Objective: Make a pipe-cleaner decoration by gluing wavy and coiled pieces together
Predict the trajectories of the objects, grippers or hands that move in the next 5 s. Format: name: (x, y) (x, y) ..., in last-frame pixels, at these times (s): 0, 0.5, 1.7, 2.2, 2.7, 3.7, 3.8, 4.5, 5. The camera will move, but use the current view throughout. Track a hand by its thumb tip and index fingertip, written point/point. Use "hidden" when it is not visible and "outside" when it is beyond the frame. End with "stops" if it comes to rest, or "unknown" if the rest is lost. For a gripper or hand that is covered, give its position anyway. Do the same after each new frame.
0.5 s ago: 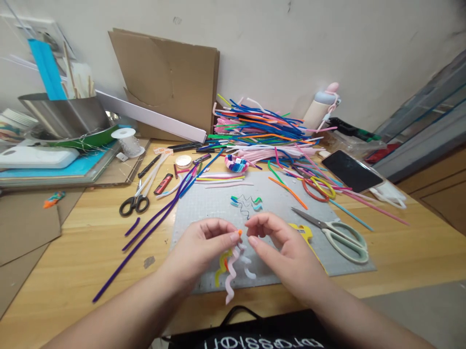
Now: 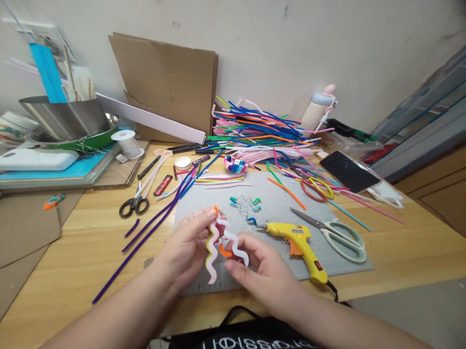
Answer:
multicolored wavy pipe-cleaner bundle: (221, 242) (215, 239) (217, 245) (233, 250) (233, 248) (238, 245) (235, 243) (231, 257) (235, 264)
left hand: (221, 212)/(222, 218) (213, 206)/(215, 214) (224, 214)/(223, 224) (241, 237)/(238, 233) (234, 222)/(231, 225) (238, 228)/(238, 226) (236, 225)/(236, 224) (242, 231)/(234, 236) (252, 249)/(246, 249)
right hand: (225, 261)/(226, 256) (221, 282)/(226, 292) (250, 243)/(242, 244) (242, 235)/(243, 238) (243, 239)/(244, 237) (292, 233)/(291, 239) (297, 235)/(304, 244) (286, 244)/(283, 248) (251, 245)/(250, 253)

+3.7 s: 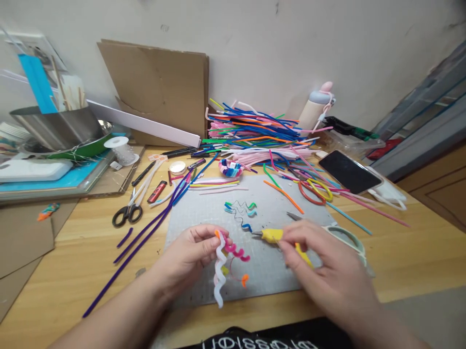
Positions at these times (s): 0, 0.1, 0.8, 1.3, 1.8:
multicolored wavy pipe-cleaner bundle: (226, 260) (222, 258) (218, 273) (223, 279) (220, 266)
left hand: (225, 241)/(227, 238) (223, 239)/(225, 236) (231, 244)/(224, 248) (240, 263)/(236, 262) (236, 266)/(234, 268)
right hand: (282, 246)/(281, 252) (290, 245)/(297, 254) (277, 256)/(275, 260) (241, 258)/(239, 267) (243, 263)/(239, 272)

